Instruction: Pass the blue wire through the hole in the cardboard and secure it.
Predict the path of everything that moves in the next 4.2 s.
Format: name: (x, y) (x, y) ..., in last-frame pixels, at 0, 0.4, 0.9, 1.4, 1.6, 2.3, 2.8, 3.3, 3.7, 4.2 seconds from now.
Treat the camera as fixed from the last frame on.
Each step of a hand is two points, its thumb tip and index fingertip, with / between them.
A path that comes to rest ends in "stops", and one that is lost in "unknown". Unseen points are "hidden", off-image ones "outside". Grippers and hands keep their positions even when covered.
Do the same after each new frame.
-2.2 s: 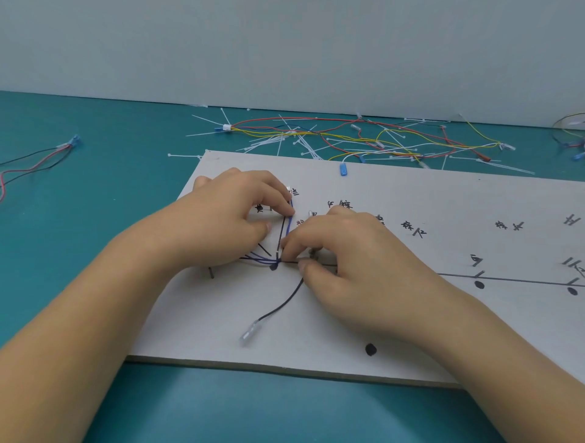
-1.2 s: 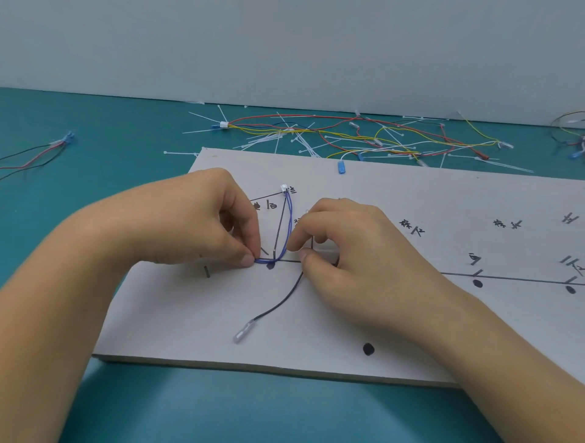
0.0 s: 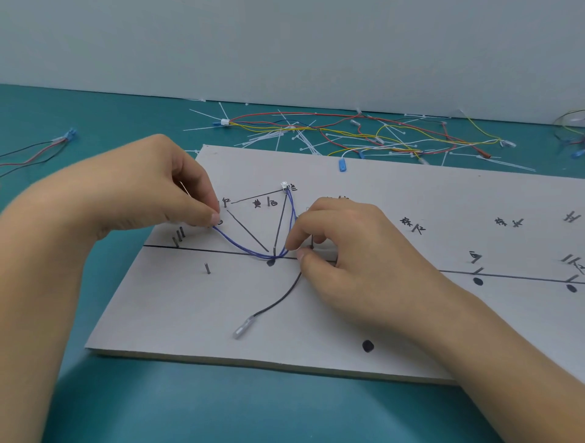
left hand: (221, 218)/(222, 207) (221, 226)/(230, 205) (228, 183)/(213, 185) (174, 106)/(166, 127) (204, 131)/(187, 147) (261, 196)/(250, 210) (260, 172)/(250, 190) (233, 165)/(228, 182) (248, 171)/(238, 189) (254, 178)/(243, 196)
right hand: (306, 248)/(287, 252) (305, 251)/(286, 253) (306, 248)/(286, 251) (309, 247)/(290, 249) (308, 247)/(290, 251) (334, 247)/(283, 241) (348, 238)/(293, 230) (357, 239)/(321, 247) (330, 247)/(317, 254) (302, 249)/(313, 251)

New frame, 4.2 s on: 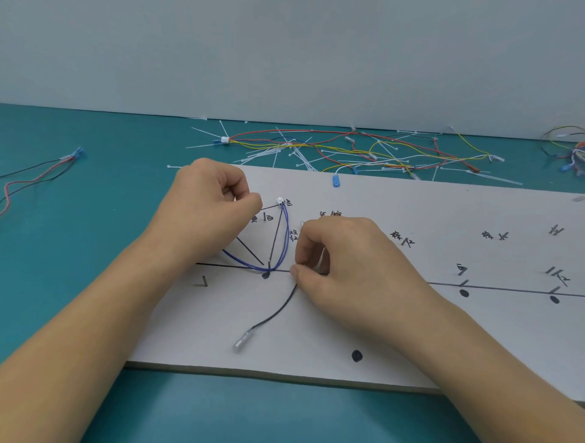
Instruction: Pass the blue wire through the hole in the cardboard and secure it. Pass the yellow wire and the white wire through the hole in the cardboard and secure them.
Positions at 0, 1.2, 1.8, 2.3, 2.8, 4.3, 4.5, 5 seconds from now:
joined yellow and white wires with blue terminals: (377, 166) (364, 164) (395, 101) (326, 202) (321, 234) (263, 202) (260, 210) (260, 218)
left hand: (251, 195)/(240, 212) (242, 185)/(229, 203) (242, 185)/(230, 204) (268, 175)/(287, 186) (307, 224)/(302, 218) (232, 203)/(241, 205) (229, 214)/(240, 217) (238, 225)/(251, 229)
right hand: (295, 262)/(305, 264) (374, 151)/(358, 148) (404, 105)/(396, 109) (341, 207)/(337, 214) (329, 226)/(314, 232) (319, 238)/(296, 229) (316, 240)/(293, 234) (320, 238)/(294, 235)

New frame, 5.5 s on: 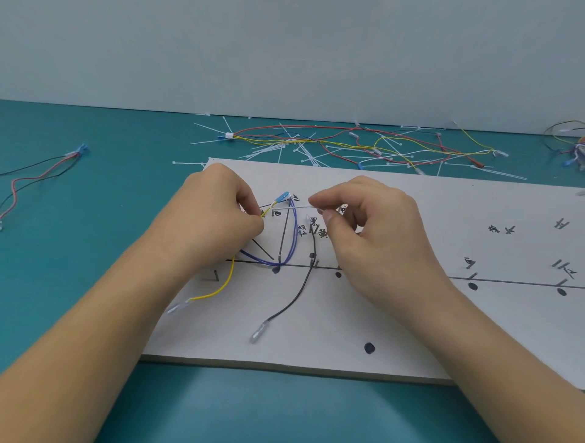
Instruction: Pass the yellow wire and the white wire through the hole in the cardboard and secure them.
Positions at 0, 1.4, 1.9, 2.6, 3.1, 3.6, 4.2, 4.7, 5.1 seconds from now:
joined yellow and white wires with blue terminals: (270, 210) (271, 215) (273, 217) (273, 225) (269, 198) (272, 211) (266, 222) (275, 222) (274, 221)
left hand: (247, 216)/(259, 221) (252, 227)/(261, 230) (255, 229)/(264, 233) (259, 221)/(261, 235) (256, 172)/(269, 182) (269, 182)/(264, 188) (264, 197)/(260, 210) (269, 201)/(271, 211) (269, 211)/(270, 216)
right hand: (332, 210)/(311, 200) (336, 229)/(319, 225) (328, 245)/(307, 246) (317, 264)/(289, 275) (331, 208)/(317, 213) (317, 252)/(291, 227) (309, 248)/(295, 243) (328, 224)/(314, 221) (327, 246)/(312, 249)

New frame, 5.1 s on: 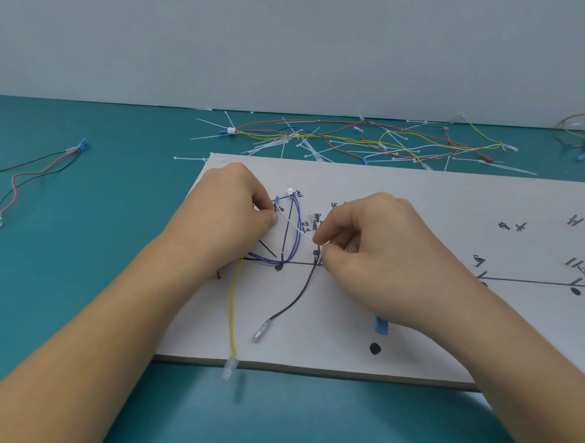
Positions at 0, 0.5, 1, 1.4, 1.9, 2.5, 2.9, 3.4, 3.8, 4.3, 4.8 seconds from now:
joined yellow and white wires with blue terminals: (277, 217) (282, 236) (279, 245) (272, 253) (273, 259) (277, 259) (279, 259) (277, 264) stops
left hand: (272, 207)/(273, 212) (269, 215)/(263, 228) (278, 223)/(261, 242) (284, 225)/(273, 247) (283, 233)/(277, 249) (272, 248)/(277, 258) (273, 250)/(282, 253) (278, 252)/(295, 244) (272, 254)/(277, 258) (279, 231)/(277, 246) (274, 229)/(278, 243)
right hand: (331, 243)/(316, 246) (316, 266)/(300, 273) (301, 278)/(291, 281) (299, 284)/(278, 281) (294, 284)/(279, 279) (259, 301)/(274, 287) (279, 304)/(276, 288) (287, 294)/(278, 298) (302, 283)/(285, 281) (310, 269)/(287, 260) (305, 269)/(291, 262)

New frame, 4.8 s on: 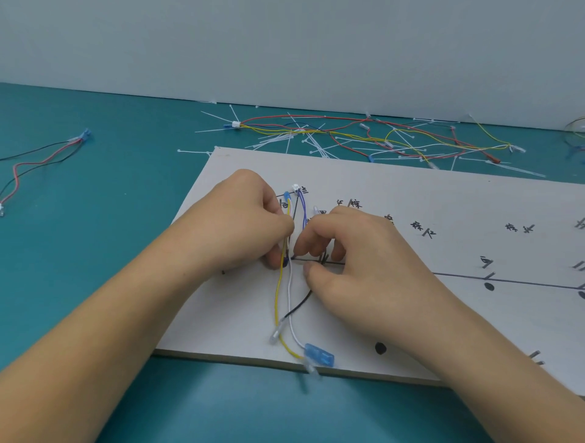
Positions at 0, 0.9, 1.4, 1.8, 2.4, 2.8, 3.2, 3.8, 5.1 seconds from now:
left hand: (279, 225)/(283, 240) (270, 215)/(271, 232) (262, 223)/(267, 237) (271, 230)/(269, 242) (279, 239)/(280, 250) (274, 253)/(281, 254) (272, 264)/(277, 264) (293, 267)/(279, 272) (276, 288)/(271, 280)
right hand: (311, 266)/(297, 259) (309, 265)/(293, 255) (306, 263)/(285, 244) (306, 266)/(289, 256) (280, 282)/(290, 265) (270, 276)/(286, 249) (278, 276)/(272, 254) (288, 262)/(289, 263) (294, 272)/(281, 268)

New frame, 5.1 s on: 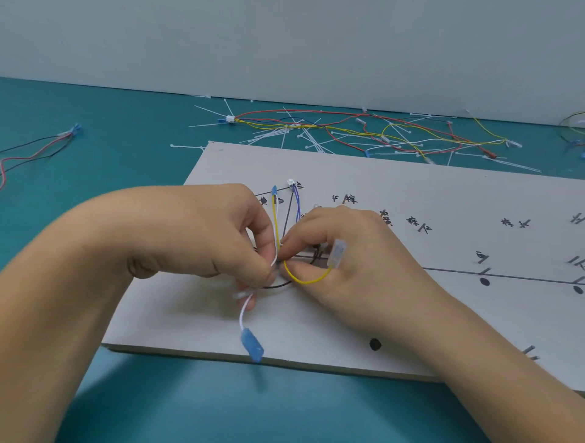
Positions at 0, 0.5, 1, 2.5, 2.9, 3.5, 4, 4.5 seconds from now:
joined yellow and white wires with blue terminals: (278, 256) (278, 252) (277, 252) (281, 256) (277, 258) (266, 258) (272, 242) (285, 212)
left hand: (269, 285)/(265, 276) (270, 306)/(257, 273) (261, 261)/(264, 250) (277, 250)/(265, 258) (272, 281)/(255, 279) (249, 260)/(243, 262) (249, 251)/(245, 257) (278, 250)/(274, 258)
right hand: (288, 268)/(275, 264) (288, 273)/(277, 266) (282, 274)/(278, 268) (285, 274)/(277, 276) (306, 254)/(292, 253) (281, 282)/(250, 280) (297, 235)/(283, 233) (315, 202)/(308, 200)

